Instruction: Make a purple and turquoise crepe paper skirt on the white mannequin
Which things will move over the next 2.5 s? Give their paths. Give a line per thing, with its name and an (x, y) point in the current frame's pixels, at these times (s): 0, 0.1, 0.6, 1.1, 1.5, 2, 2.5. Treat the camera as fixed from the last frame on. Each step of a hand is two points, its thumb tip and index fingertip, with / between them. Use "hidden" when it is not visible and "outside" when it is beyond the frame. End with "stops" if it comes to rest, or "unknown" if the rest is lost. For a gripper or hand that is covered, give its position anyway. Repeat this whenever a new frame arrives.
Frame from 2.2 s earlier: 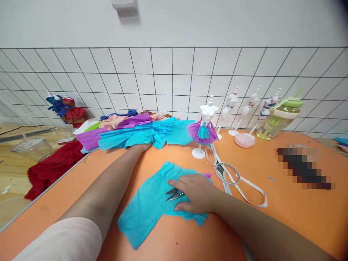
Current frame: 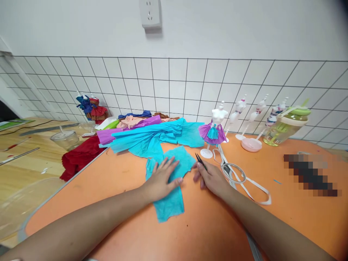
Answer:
small turquoise crepe paper piece: (172, 176) (173, 178) (179, 181) (180, 176) (182, 168) (181, 167) (180, 173)
black and yellow thread snips: (202, 162) (195, 172) (196, 175) (200, 168) (199, 179) (201, 186) (200, 173)
left hand: (178, 180)/(178, 161) (176, 173)/(176, 160) (178, 198)/(179, 167) (175, 196)/(181, 176) (183, 195)/(191, 183) (184, 193)/(190, 186) (169, 168)/(162, 191)
right hand: (197, 168)/(193, 173) (194, 171)/(194, 181) (189, 177)/(198, 182) (199, 172)/(199, 176) (201, 176)/(202, 189) (195, 177)/(197, 190) (198, 166)/(198, 183)

